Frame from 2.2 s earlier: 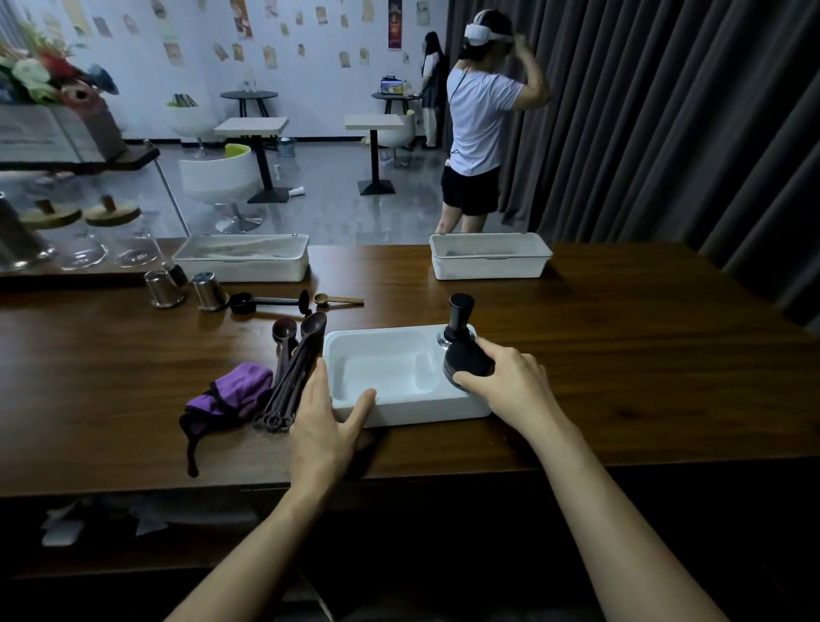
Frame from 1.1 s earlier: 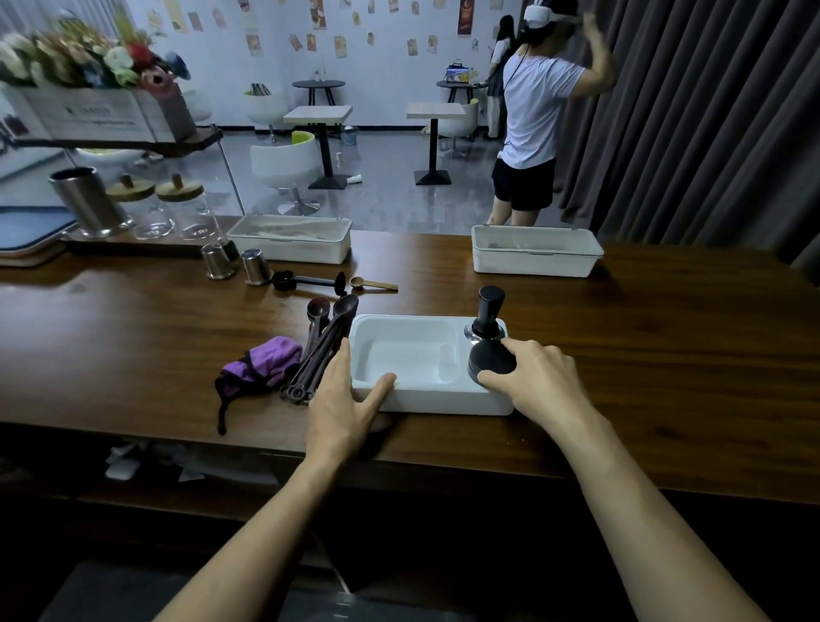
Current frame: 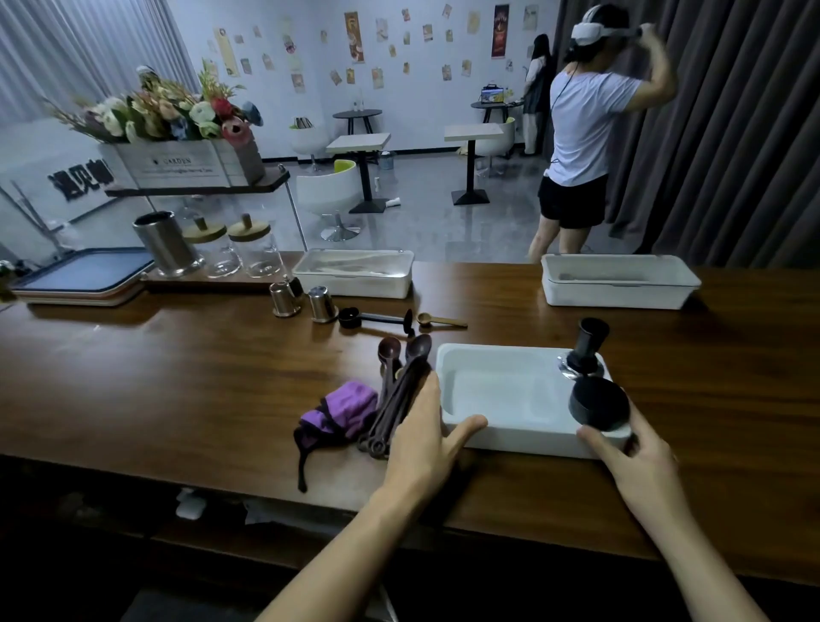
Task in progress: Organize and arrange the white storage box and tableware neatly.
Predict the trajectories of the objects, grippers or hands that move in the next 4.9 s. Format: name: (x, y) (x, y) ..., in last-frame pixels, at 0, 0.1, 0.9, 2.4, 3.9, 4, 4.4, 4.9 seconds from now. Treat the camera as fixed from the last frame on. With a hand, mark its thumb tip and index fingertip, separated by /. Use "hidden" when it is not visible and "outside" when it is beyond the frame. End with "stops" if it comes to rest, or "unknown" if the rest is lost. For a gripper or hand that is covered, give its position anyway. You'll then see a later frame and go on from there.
small steel shaker: (283, 299) (283, 299) (283, 299) (288, 295) (506, 348) (504, 349) (499, 350) (499, 358)
small steel shaker: (322, 304) (322, 304) (322, 304) (332, 293) (511, 386) (508, 385) (496, 385) (499, 395)
left hand: (483, 411)/(454, 376) (456, 389)/(435, 368) (312, 301)/(293, 285) (290, 297)/(284, 275) (506, 351)/(518, 324) (504, 351)/(515, 324) (500, 352)/(509, 325) (501, 360)/(511, 331)
right hand: (578, 427)/(612, 390) (569, 431)/(609, 389) (330, 299)/(350, 271) (323, 293)/(334, 284) (499, 376)/(514, 378) (498, 376)/(512, 383) (489, 378)/(501, 389) (485, 383)/(502, 386)

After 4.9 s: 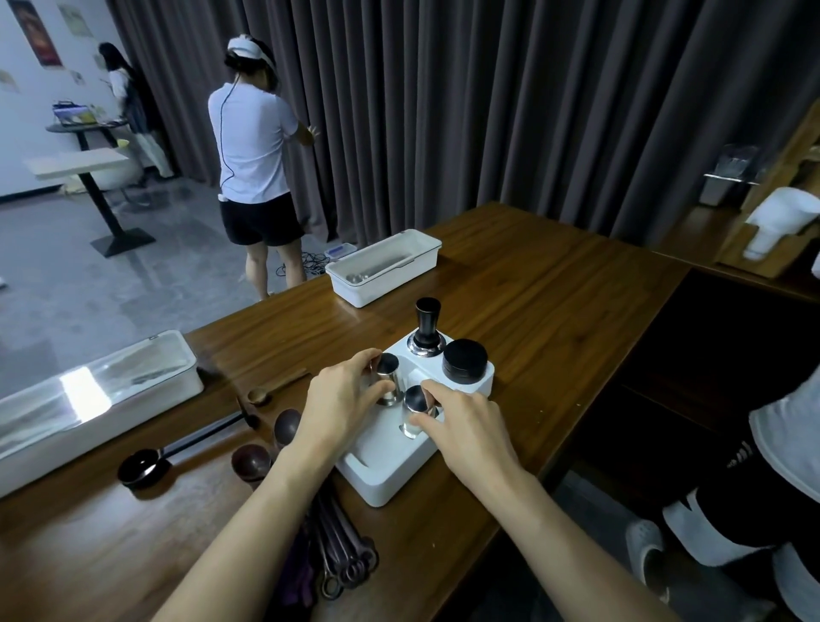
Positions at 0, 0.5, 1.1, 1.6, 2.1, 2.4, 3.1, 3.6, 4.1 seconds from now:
black coffee scoop with tamper end: (186, 444) (186, 444) (186, 444) (186, 444) (186, 444) (192, 441) (227, 413) (367, 388) (371, 397)
left hand: (390, 378)/(377, 347) (393, 382)/(384, 355) (396, 393)/(376, 363) (368, 417)/(329, 392) (232, 451)/(203, 430) (195, 455)/(181, 429) (235, 420)/(229, 407) (384, 394)/(378, 377) (396, 402)/(388, 386)
right hand: (408, 407)/(422, 399) (409, 407)/(420, 387) (411, 401)/(422, 369) (431, 421)/(424, 369) (441, 421)/(431, 385) (446, 434)/(431, 393) (436, 426)/(425, 390) (477, 396)/(458, 381) (499, 373)/(486, 363)

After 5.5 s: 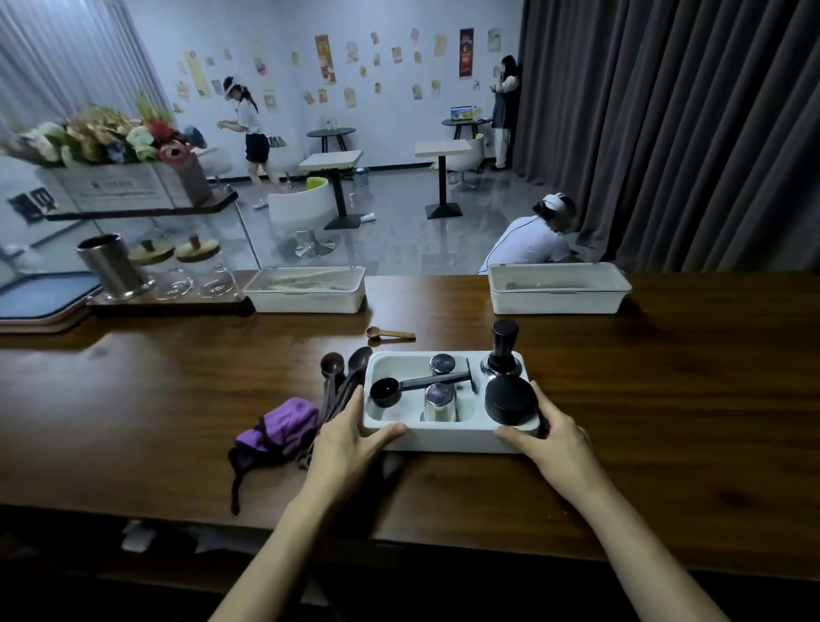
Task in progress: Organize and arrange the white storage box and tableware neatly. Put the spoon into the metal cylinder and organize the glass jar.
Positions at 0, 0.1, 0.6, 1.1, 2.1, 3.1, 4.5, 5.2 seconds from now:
white organizer tray: (448, 403) (449, 402) (440, 358) (426, 304) (429, 305) (429, 308) (449, 301) (449, 301)
round black coffee distributor: (510, 399) (510, 399) (492, 349) (460, 287) (462, 282) (459, 285) stops
small steel shaker: (442, 371) (443, 370) (430, 324) (416, 272) stops
small steel shaker: (439, 401) (439, 402) (426, 352) (409, 292) stops
black coffee scoop with tamper end: (422, 383) (421, 383) (409, 335) (398, 281) (405, 282) (406, 286) (414, 285) (414, 285)
left hand: (405, 425)/(385, 391) (404, 428)/(389, 394) (388, 373)/(375, 341) (379, 304)/(367, 285) (386, 300)/(381, 285) (380, 303)/(374, 278) (213, 347)/(227, 339) (102, 334)/(106, 312)
right hand: (497, 425)/(532, 374) (496, 425)/(531, 376) (477, 377)/(511, 330) (443, 307)/(464, 284) (450, 301)/(473, 279) (449, 302)/(474, 281) (382, 336)/(392, 318) (154, 324)/(184, 306)

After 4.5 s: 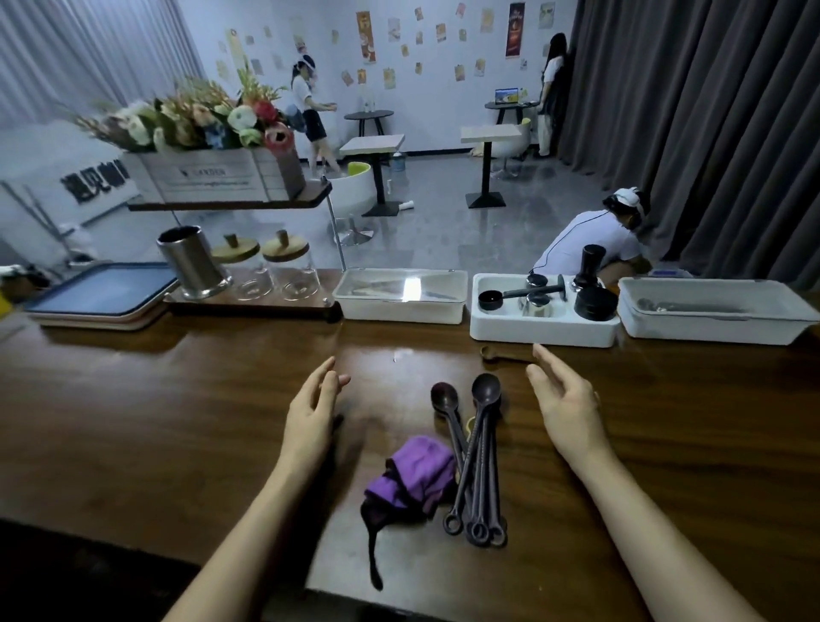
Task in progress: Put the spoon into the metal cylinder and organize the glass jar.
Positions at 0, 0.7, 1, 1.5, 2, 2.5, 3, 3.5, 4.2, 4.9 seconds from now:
steel cylinder holder: (193, 262) (193, 262) (193, 262) (193, 262) (187, 260) (164, 294) (288, 371) (359, 381) (375, 376) (382, 397)
left hand: (332, 373)/(338, 359) (203, 348)/(200, 319) (164, 321)/(164, 296) (149, 289)/(140, 262) (154, 251)/(163, 233) (137, 291)/(128, 261) (265, 374)/(249, 329) (335, 385)/(321, 334) (379, 392)/(339, 328) (391, 438)/(357, 376)
right hand: (530, 369)/(535, 345) (260, 339)/(286, 317) (204, 316)/(227, 292) (147, 266)/(190, 250) (173, 263)/(203, 236) (151, 292)/(176, 264) (276, 380)/(307, 328) (366, 399)/(392, 350) (455, 411)/(465, 384) (462, 421)/(469, 398)

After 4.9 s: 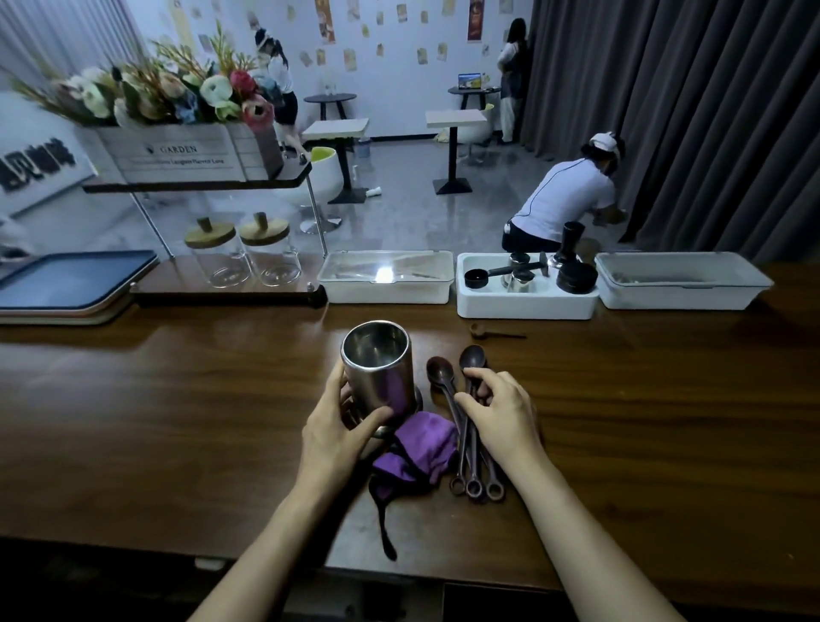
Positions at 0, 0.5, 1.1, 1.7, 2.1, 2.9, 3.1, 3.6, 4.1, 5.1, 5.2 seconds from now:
long dark brown spoon: (466, 413) (481, 403) (456, 331) (389, 311) (367, 325) (361, 333) stops
long dark brown spoon: hidden hidden (479, 419) (479, 419) (479, 419) (479, 419) (478, 414) (479, 413) (466, 373) (397, 344) (397, 343)
left hand: (392, 414)/(356, 355) (386, 409)/(353, 348) (386, 407)/(348, 341) (367, 382)/(319, 329) (373, 365)/(352, 321) (373, 369)/(349, 320) (374, 370)/(349, 320) (375, 379)/(347, 326) stops
right hand: (459, 395)/(464, 372) (480, 380)/(475, 356) (465, 315)/(471, 294) (405, 313)/(409, 283) (394, 321)/(386, 309) (496, 377)/(489, 360) (479, 382)/(479, 367) (480, 387)/(475, 361) (471, 350)/(468, 327) (396, 343)/(390, 326) (399, 344)/(390, 326)

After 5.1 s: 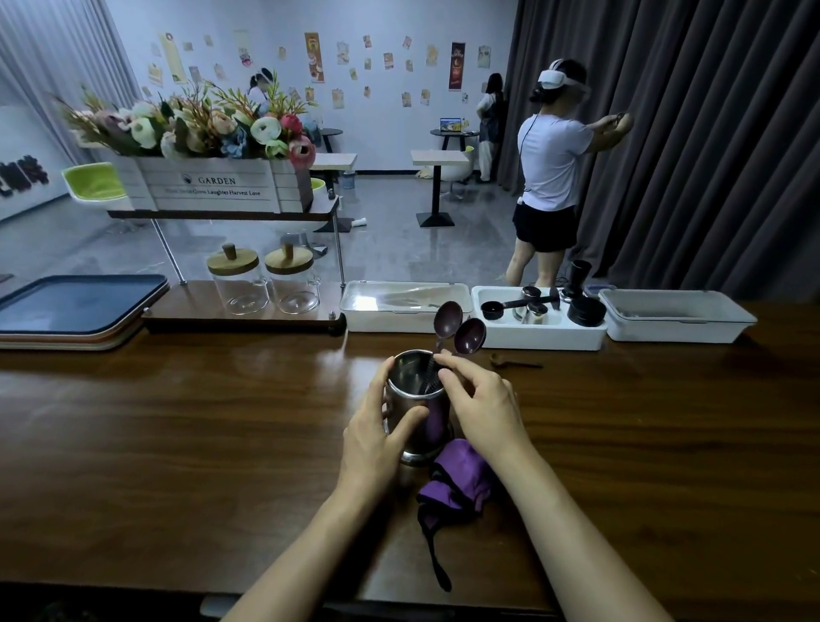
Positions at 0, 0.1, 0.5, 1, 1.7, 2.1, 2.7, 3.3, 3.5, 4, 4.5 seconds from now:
long dark brown spoon: hidden hidden hidden (523, 449) (518, 443) (520, 420) (493, 352) (449, 369) (443, 374) stops
long dark brown spoon: hidden hidden hidden hidden hidden (520, 453) (520, 453) (519, 449) (518, 448) (517, 446) (528, 427)
left hand: (426, 409)/(394, 356) (426, 408)/(393, 355) (431, 406)/(396, 356) (433, 414)/(393, 366) (415, 412)/(391, 373) (417, 412)/(393, 377) (423, 412)/(397, 368) (423, 409)/(398, 371) stops
right hand: (443, 371)/(435, 355) (445, 372)/(434, 354) (463, 394)/(455, 371) (509, 424)/(507, 401) (514, 421)/(505, 398) (521, 398)/(509, 380) (501, 343)/(505, 319) (447, 373)/(442, 355) (440, 378)/(431, 360) (513, 413)/(505, 403) (515, 412)/(502, 393)

